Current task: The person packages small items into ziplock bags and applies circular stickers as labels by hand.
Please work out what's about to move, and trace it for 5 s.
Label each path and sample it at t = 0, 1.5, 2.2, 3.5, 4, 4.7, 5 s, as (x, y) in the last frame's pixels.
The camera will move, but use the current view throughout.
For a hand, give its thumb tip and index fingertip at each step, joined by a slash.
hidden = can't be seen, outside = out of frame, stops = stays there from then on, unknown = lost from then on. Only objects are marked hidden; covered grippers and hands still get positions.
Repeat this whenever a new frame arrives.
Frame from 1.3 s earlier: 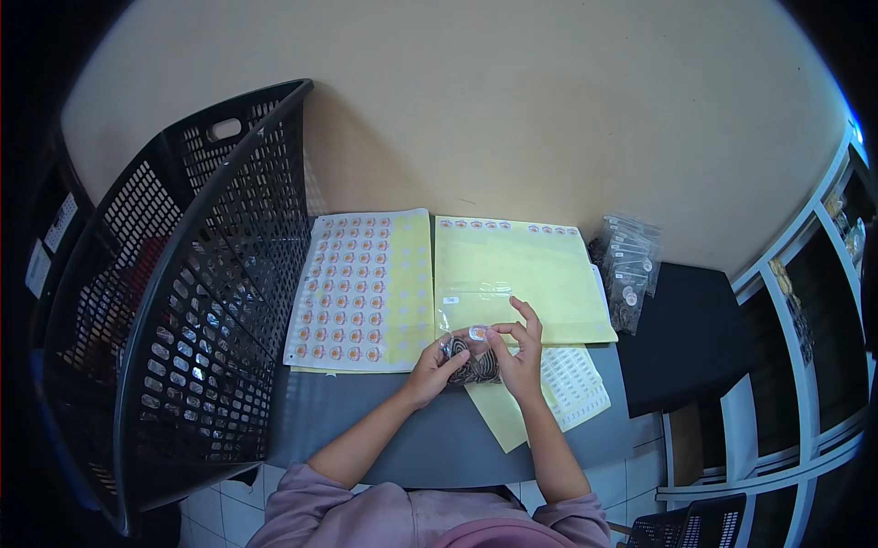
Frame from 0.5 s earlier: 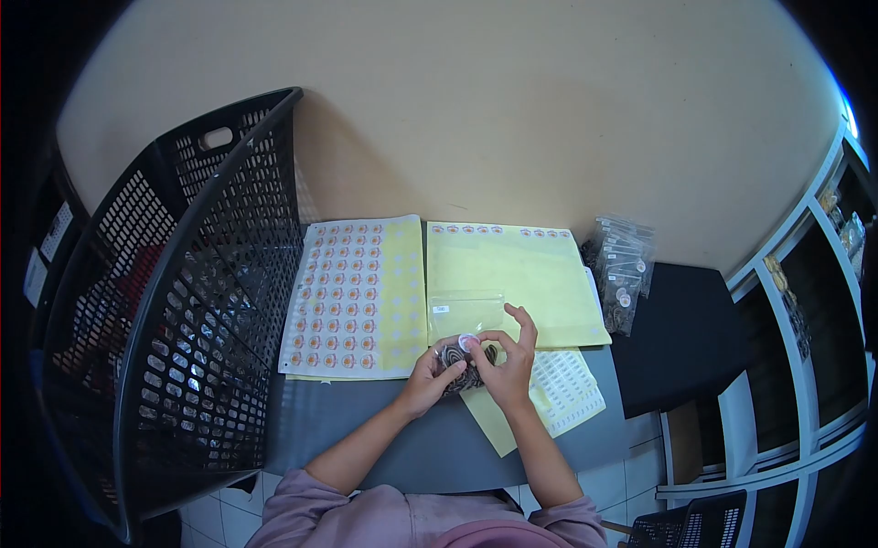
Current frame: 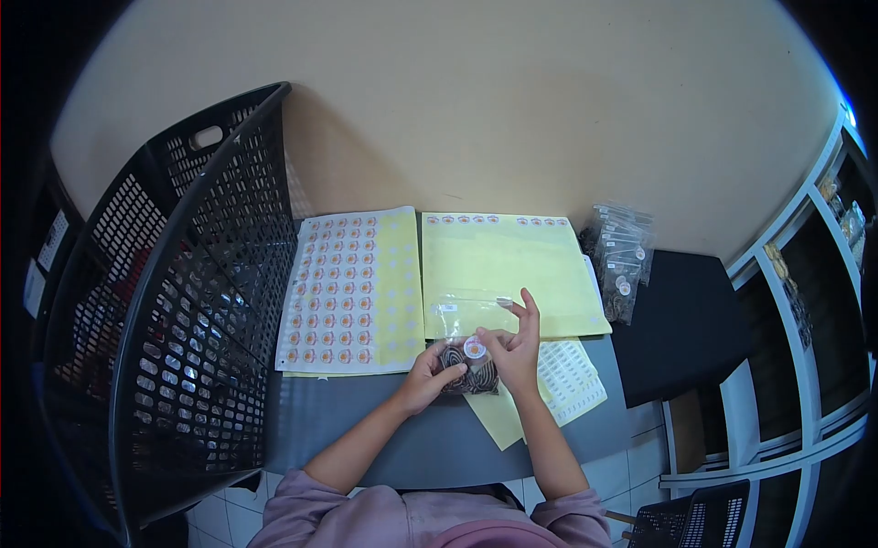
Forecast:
clear ziplock bag of dark striped items: (469, 348) (685, 278) (639, 266) hidden hidden hidden hidden
round white logo sticker: (475, 348) (684, 283) (639, 270) hidden hidden hidden hidden
left hand: (465, 370)/(470, 343) (490, 399)/(495, 368) (491, 394)/(493, 368) (242, 544)/(234, 538) (232, 547)/(212, 540) (271, 539)/(256, 534) (297, 532)/(282, 514)
right hand: (480, 333)/(523, 293) (675, 304)/(679, 302) (641, 287)/(654, 288) (55, 292)/(57, 290) (193, 364)/(183, 331) (86, 323)/(89, 320) unknown

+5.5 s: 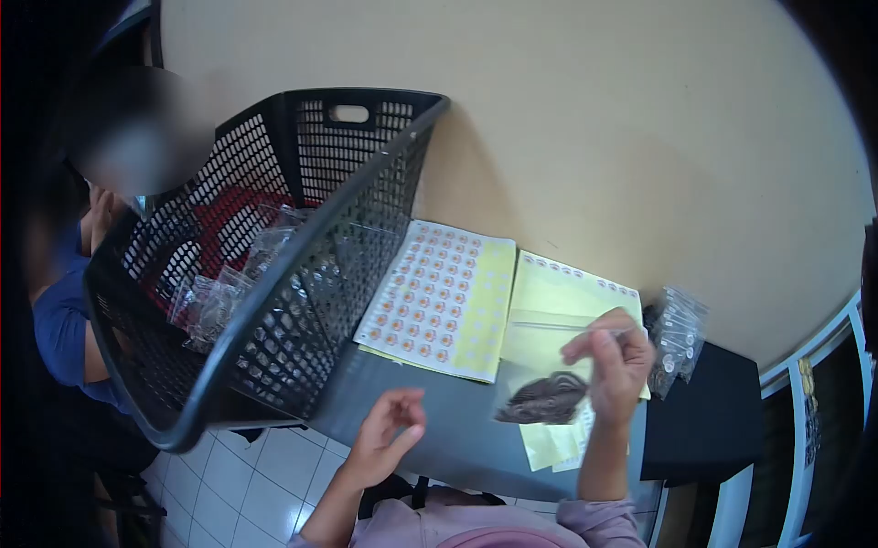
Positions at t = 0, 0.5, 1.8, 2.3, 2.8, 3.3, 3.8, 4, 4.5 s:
clear ziplock bag of dark striped items: (551, 373) (562, 360) (563, 346) (565, 350) (564, 340) (560, 333) (557, 328) (560, 325) (565, 325)
left hand: (422, 431)/(420, 395) (562, 346)/(553, 330) (567, 328)/(558, 276) (567, 330)/(556, 286) (564, 324)/(549, 274) (560, 318)/(542, 269) (552, 314)/(528, 257) (551, 308)/(523, 255) (543, 305)/(514, 261)
right hand: (597, 331)/(590, 334) (583, 345)/(586, 338) (574, 329)/(577, 324) (575, 331)/(581, 327) (582, 322)/(586, 320) (588, 321)/(585, 315) (594, 318)/(585, 311) (596, 318)/(588, 313) (602, 319)/(595, 315)

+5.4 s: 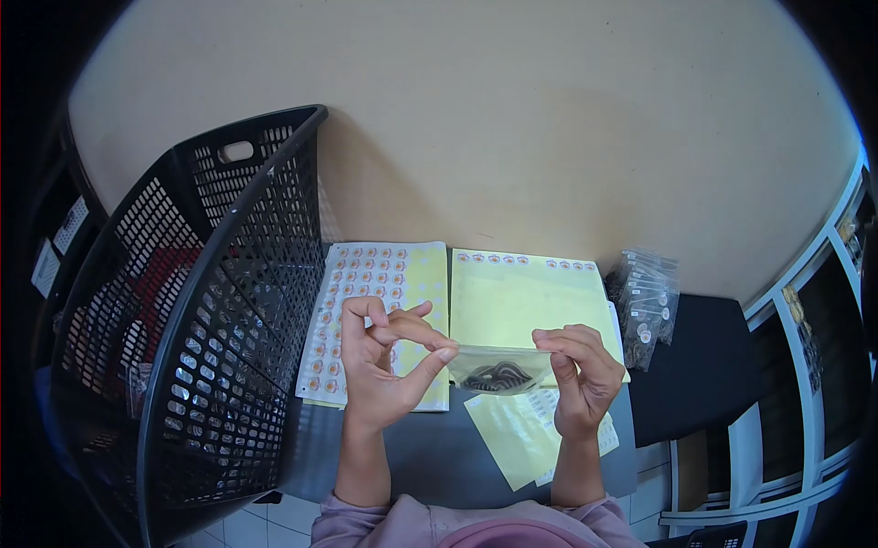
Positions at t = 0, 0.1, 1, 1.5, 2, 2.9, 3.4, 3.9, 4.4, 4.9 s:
clear ziplock bag of dark striped items: (499, 371) (500, 369) (490, 368) (505, 390) (505, 392) (539, 392) (528, 376) (530, 373) stops
small white rectangular label: hidden hidden hidden hidden hidden (589, 426) (519, 359) (515, 354) (518, 356) (523, 356)
left hand: (452, 347)/(392, 319) (449, 342)/(394, 318) (502, 367)/(508, 372) (524, 383)/(524, 393) (521, 390)/(524, 394) (523, 380)/(529, 354) (522, 384)/(524, 350) stops
right hand: (550, 349)/(541, 343) (553, 345)/(543, 342) (554, 426)/(577, 405) (579, 451)/(592, 436) (563, 453)/(581, 440) (590, 429)/(593, 430) (527, 361)/(528, 362) (523, 357)/(526, 361) (523, 357)/(536, 359) (518, 362)/(537, 363)

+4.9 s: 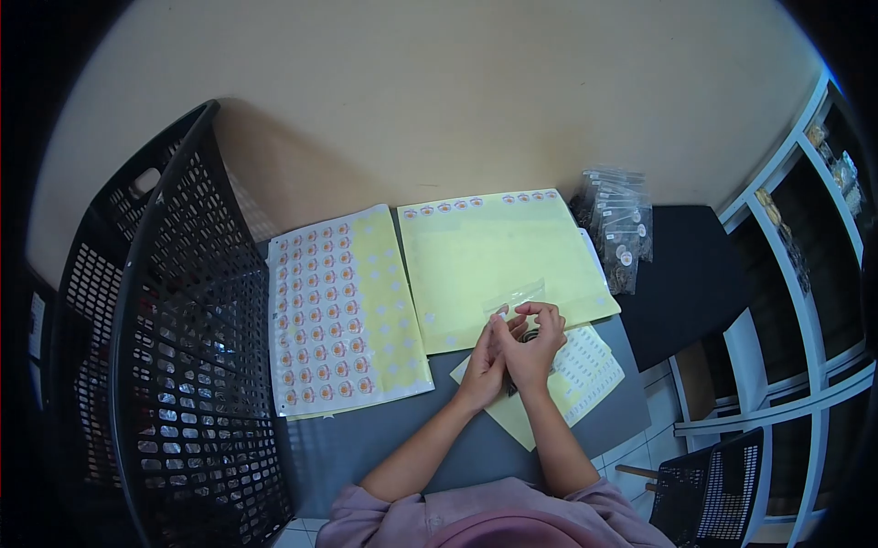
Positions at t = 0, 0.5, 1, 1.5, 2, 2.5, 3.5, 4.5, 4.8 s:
round white logo sticker: hidden hidden (553, 190) (553, 190) (553, 190) (553, 190) (546, 187) (533, 190) (530, 189)
left hand: (510, 345)/(503, 308) (510, 349)/(503, 309) (503, 341)/(491, 305) (504, 341)/(468, 291) (553, 277)/(526, 235) (568, 189)/(564, 175) (566, 183)/(561, 182) (545, 182)/(542, 183) (542, 181)/(541, 184)
right hand: (496, 320)/(517, 316) (499, 316)/(520, 317) (497, 336)/(528, 307) (606, 292)/(616, 277) (556, 213)/(567, 199) (560, 195)/(554, 190) (566, 185)/(560, 188) stops

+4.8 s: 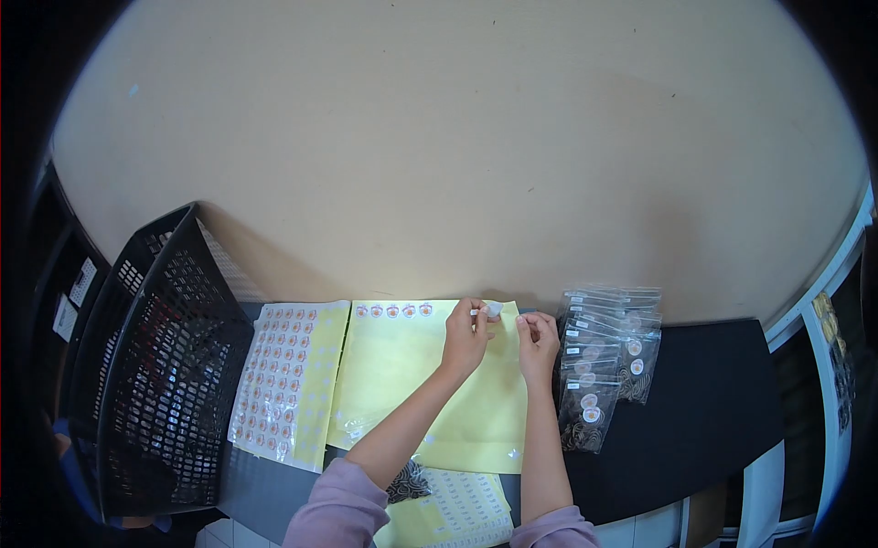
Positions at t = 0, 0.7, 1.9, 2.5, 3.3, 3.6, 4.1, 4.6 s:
clear ziplock bag of dark striped items: (406, 471) (406, 471) (395, 456) (399, 487) (389, 477) (398, 457) (452, 469) (489, 489)
round white logo sticker: (492, 308) (447, 362) (409, 465) (396, 488) (396, 481) (403, 470) (452, 481) (486, 501)
small white rectangular label: hidden hidden (365, 421) (385, 439) (374, 435) (365, 425) (415, 430) (451, 445)
left hand: (486, 308)/(487, 310) (432, 373)/(407, 374) (382, 469)/(376, 445) (383, 480)/(388, 457) (386, 485)/(378, 456) (386, 482)/(375, 459) (441, 491)/(432, 463) (469, 504)/(466, 479)
right hand: (520, 319)/(522, 319) (448, 361)/(456, 372) (408, 471)/(409, 466) (394, 487)/(394, 485) (393, 486)/(377, 461) (396, 487)/(448, 431) (448, 500)/(506, 448) (488, 518)/(567, 452)

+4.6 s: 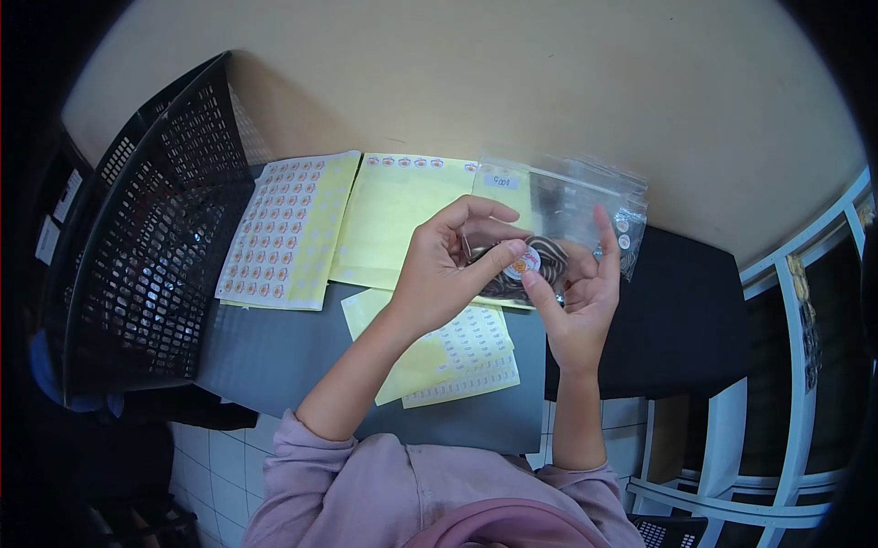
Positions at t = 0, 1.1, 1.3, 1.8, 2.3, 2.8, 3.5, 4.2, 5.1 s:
clear ziplock bag of dark striped items: (530, 238) (654, 281) (646, 269) (629, 263) (631, 242) (626, 244) hidden hidden hidden
round white logo sticker: (523, 262) (651, 291) (642, 277) (628, 262) (628, 246) (624, 248) hidden hidden hidden
small white rectangular label: (501, 181) (660, 249) (641, 240) hidden hidden hidden hidden hidden hidden
left hand: (516, 245)/(511, 220) (563, 322)/(563, 276) (471, 310)/(463, 272) (308, 370)/(290, 359) (317, 364)/(302, 353) (324, 364)/(307, 354) (194, 438)/(189, 432) (181, 461)/(174, 462) (185, 441)/(179, 426)
right hand: (529, 274)/(596, 211) (652, 299)/(656, 288) (647, 282)/(654, 276) (609, 291)/(655, 268) (604, 267)/(647, 247) (608, 279)/(657, 257) (111, 146)/(97, 133) (155, 272)/(154, 271) (91, 236)/(100, 226)

